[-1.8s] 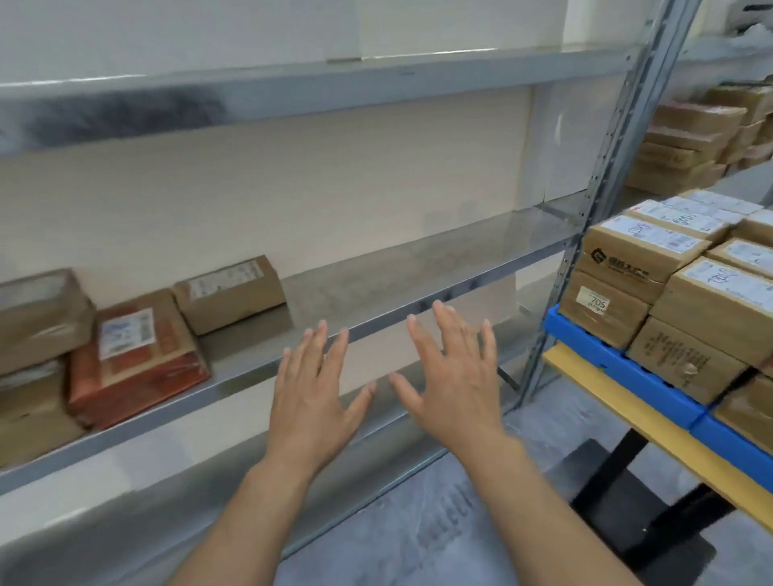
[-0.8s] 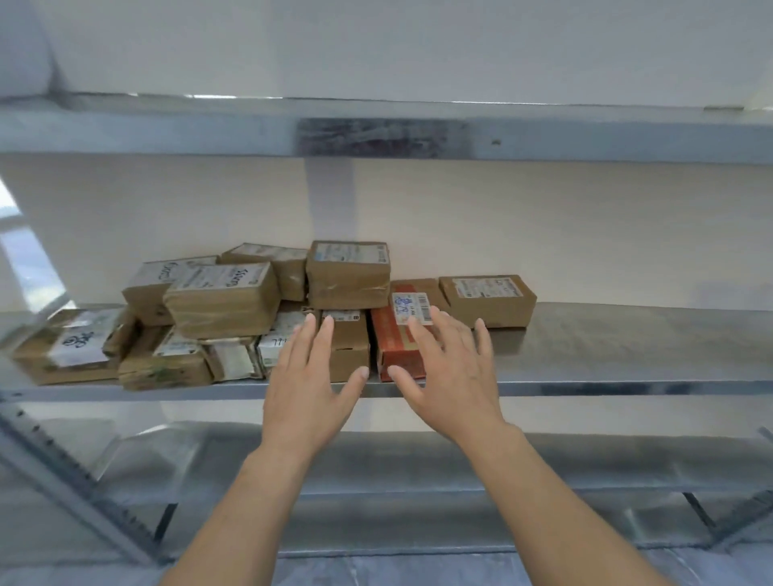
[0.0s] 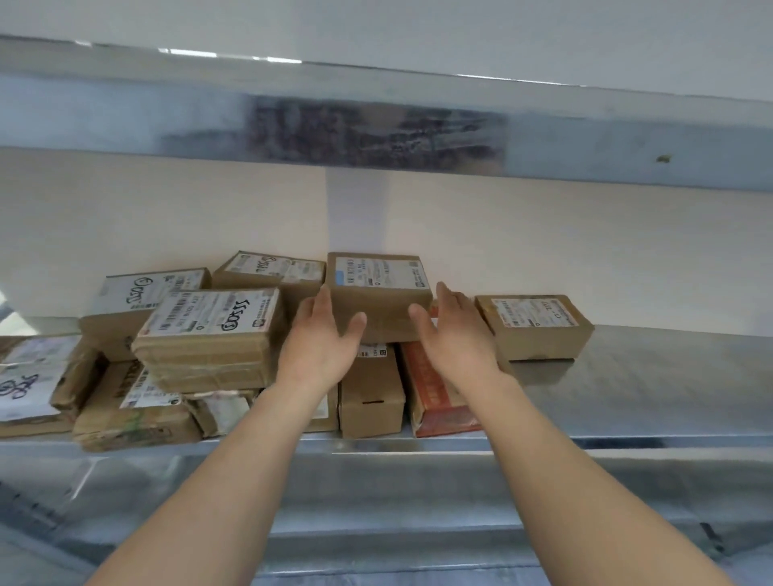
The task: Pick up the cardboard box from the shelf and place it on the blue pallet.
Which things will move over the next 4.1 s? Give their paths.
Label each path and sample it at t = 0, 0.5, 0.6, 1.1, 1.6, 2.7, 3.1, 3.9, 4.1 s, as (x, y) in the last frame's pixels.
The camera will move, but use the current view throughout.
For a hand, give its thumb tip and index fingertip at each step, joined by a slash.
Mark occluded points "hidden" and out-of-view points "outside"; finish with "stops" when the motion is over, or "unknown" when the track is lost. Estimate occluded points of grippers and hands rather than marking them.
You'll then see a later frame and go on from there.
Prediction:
cardboard box with blue-tabbed white label: (378, 295) (381, 298) (382, 297) (432, 307) (584, 369) outside outside hidden hidden
left hand: (362, 308)/(324, 280) (341, 299)/(329, 302) (343, 303)/(332, 292) (390, 355)/(381, 294) (529, 415)/(525, 331) outside outside unknown
right hand: (414, 302)/(437, 282) (427, 293)/(423, 283) (429, 300)/(423, 283) (463, 361)/(490, 302) (622, 455)/(681, 390) outside unknown

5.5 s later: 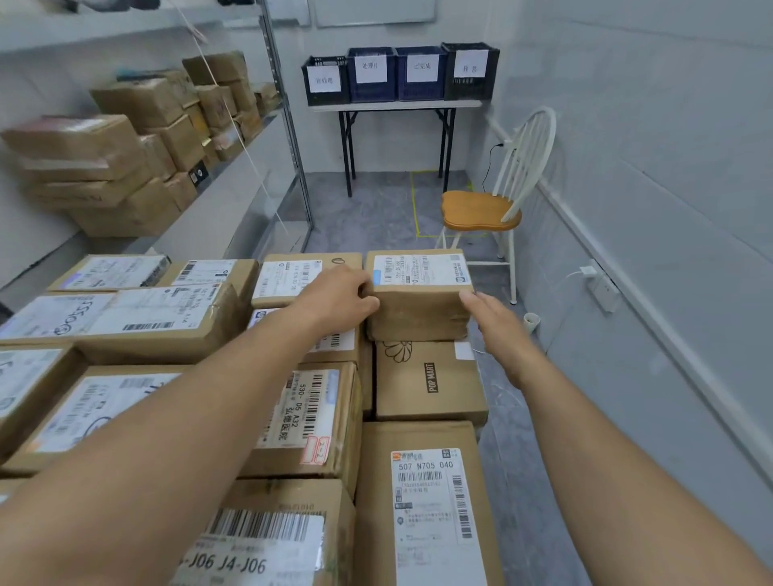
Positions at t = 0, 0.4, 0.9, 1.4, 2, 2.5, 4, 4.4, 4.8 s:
left hand: (373, 297)/(362, 304) (370, 297)/(363, 295) (367, 302)/(361, 299) (306, 335)/(308, 294) outside unknown
right hand: (463, 290)/(465, 289) (446, 300)/(444, 304) (438, 303)/(461, 271) (336, 352)/(331, 333) outside unknown

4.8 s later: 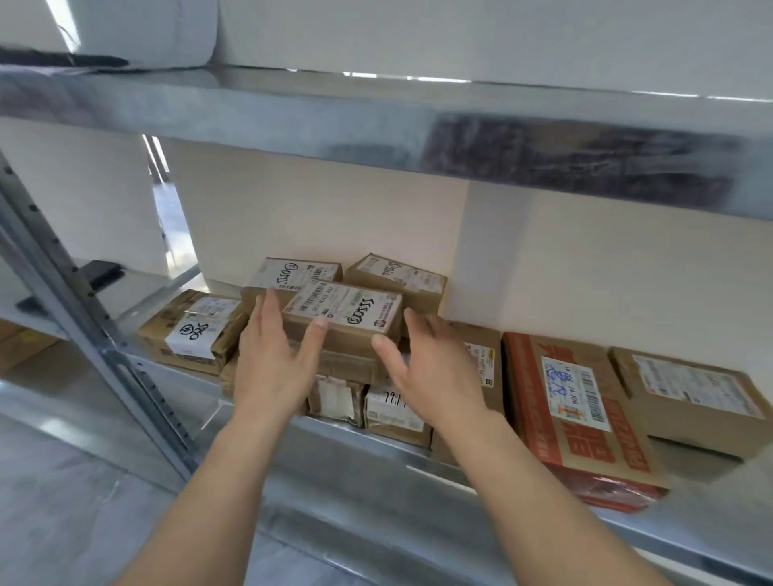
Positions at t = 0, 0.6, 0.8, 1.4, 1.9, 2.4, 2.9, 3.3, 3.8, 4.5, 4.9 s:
cardboard box marked 3 0555: (344, 326) (338, 335) (365, 371) (655, 563) hidden hidden hidden hidden hidden hidden hidden
left hand: (323, 314)/(271, 284) (301, 360)/(291, 306) (321, 410)/(307, 338) outside/(567, 460) outside unknown
right hand: (378, 332)/(406, 309) (373, 366)/(374, 322) (391, 425)/(408, 361) outside unknown

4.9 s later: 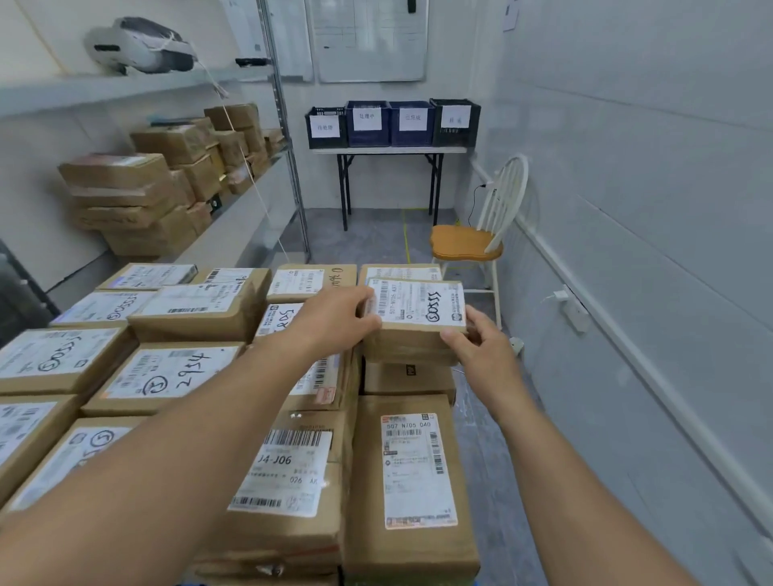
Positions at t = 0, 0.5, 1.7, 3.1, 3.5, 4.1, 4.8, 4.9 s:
cardboard box marked 3 0555: (415, 317) (402, 331) stops
left hand: (377, 316)/(370, 311) (371, 334)/(359, 341) (219, 373)/(200, 329) unknown
right hand: (444, 329)/(449, 301) (429, 339)/(430, 318) (259, 351)/(254, 325) unknown

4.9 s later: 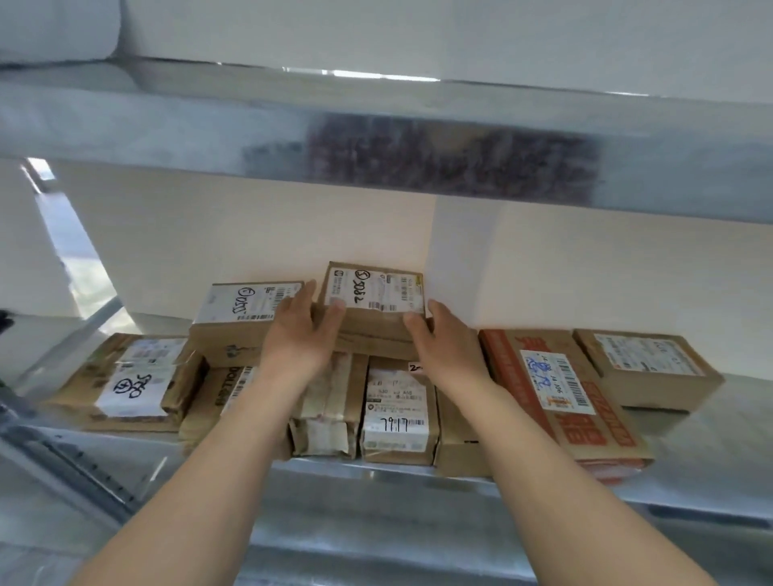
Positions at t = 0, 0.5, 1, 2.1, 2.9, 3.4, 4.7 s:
cardboard box marked 5 5082 with yellow-cornered label: (372, 307) (372, 330) (422, 332) outside outside hidden hidden
left hand: (345, 294)/(321, 290) (335, 321)/(325, 319) (382, 367)/(365, 307) outside outside unknown
right hand: (408, 309)/(412, 309) (411, 341)/(418, 324) (459, 387)/(467, 336) outside unknown

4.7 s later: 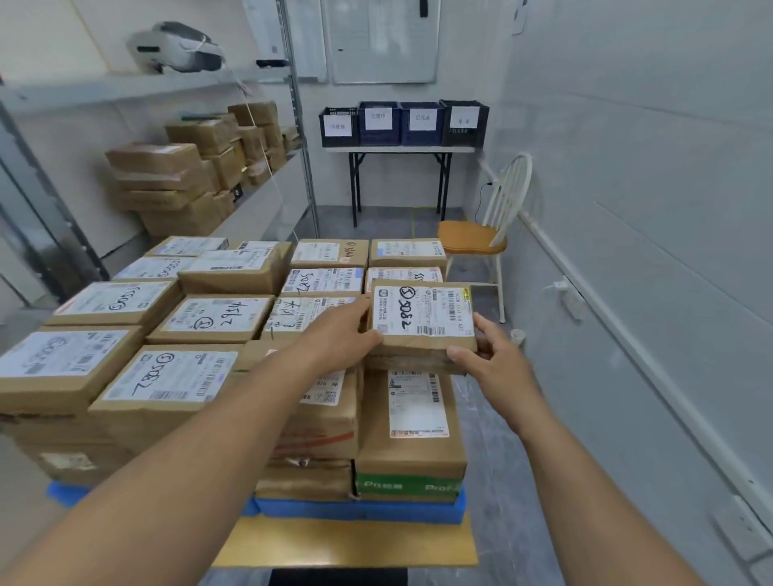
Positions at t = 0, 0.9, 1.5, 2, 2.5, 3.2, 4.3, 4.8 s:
cardboard box marked 5 5082 with yellow-cornered label: (422, 324) (409, 334) (427, 331) (427, 331) hidden hidden hidden hidden
left hand: (382, 328)/(384, 298) (372, 335)/(364, 338) (309, 338)/(301, 301) outside unknown
right hand: (450, 348)/(465, 308) (437, 341)/(437, 316) (351, 337)/(347, 309) outside unknown

